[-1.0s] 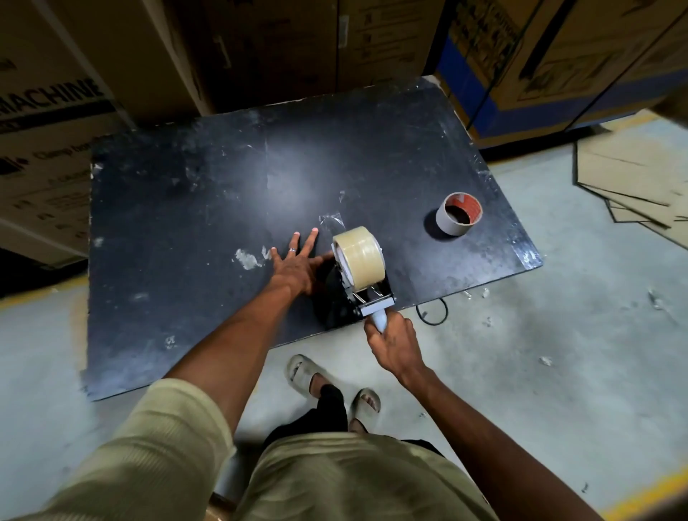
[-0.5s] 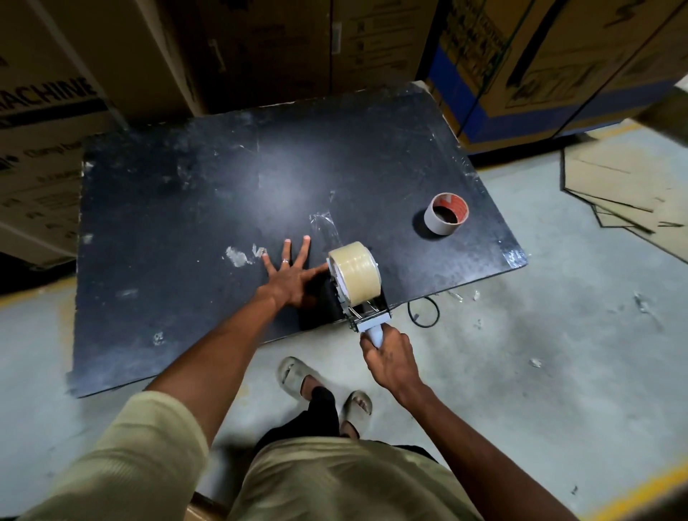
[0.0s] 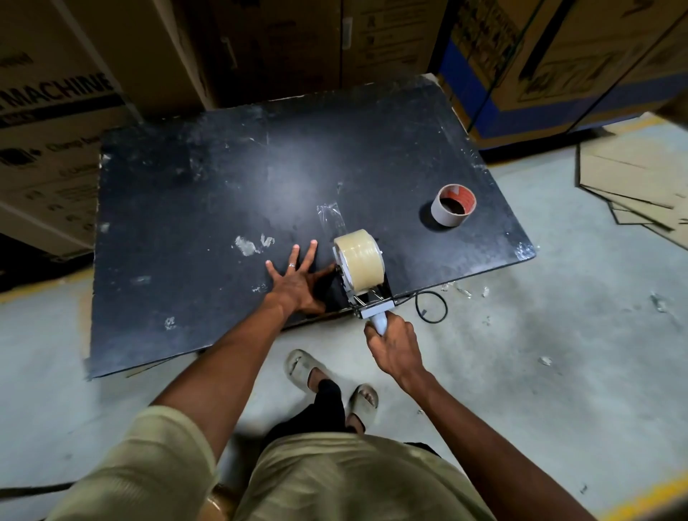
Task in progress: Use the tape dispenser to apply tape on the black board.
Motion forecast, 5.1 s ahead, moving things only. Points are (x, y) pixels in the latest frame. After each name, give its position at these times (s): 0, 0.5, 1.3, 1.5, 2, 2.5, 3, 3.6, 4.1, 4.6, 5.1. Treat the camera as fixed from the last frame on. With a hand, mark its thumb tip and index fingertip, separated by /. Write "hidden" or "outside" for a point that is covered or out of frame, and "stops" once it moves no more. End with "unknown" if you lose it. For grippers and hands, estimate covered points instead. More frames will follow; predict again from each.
tape dispenser with clear tape roll: (365, 284) (375, 302) (376, 306) (376, 309) (386, 325) (385, 333) (382, 336) (381, 335) (384, 336) (385, 342) (404, 386)
left hand: (320, 313)/(334, 266) (321, 312)/(336, 262) (333, 324)/(341, 281) (340, 318)/(340, 280) (336, 317)/(345, 274) stops
right hand: (368, 327)/(378, 336) (378, 348)/(385, 357) (378, 351)/(383, 361) (376, 351)/(384, 363) (383, 373)/(389, 384) (382, 379)/(388, 386) (383, 379)/(386, 389) (383, 381)/(390, 395) (383, 381)/(389, 393) (384, 387)/(390, 400) (407, 411)/(408, 434)

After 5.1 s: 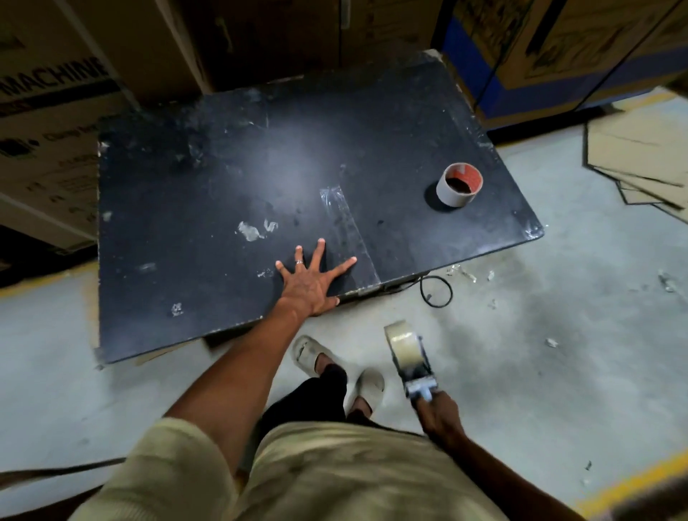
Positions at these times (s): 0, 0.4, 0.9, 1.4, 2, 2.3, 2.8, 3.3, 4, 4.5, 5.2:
tape dispenser with clear tape roll: (412, 366) (393, 334) (424, 329) (433, 300) (419, 237) (413, 226) (407, 199) (400, 172) (397, 134) (395, 143) (396, 154)
left hand: (340, 298)/(352, 252) (346, 306)/(352, 254) (374, 290)/(346, 243) (362, 292)/(355, 238) (372, 229)/(369, 200) (370, 215)/(363, 198) (358, 194)/(351, 180) (344, 175)/(338, 152) (319, 163)/(324, 152) (310, 178)/(315, 167) (309, 202)/(303, 186)
right hand: (415, 390)/(416, 413) (398, 374)/(405, 390) (418, 377)/(427, 380) (406, 340)/(410, 340) (398, 275)/(398, 273) (391, 261)/(391, 261) (390, 230)/(386, 234) (384, 199)/(383, 201) (386, 163)/(386, 164) (386, 182)/(393, 179) (388, 188)/(399, 193)

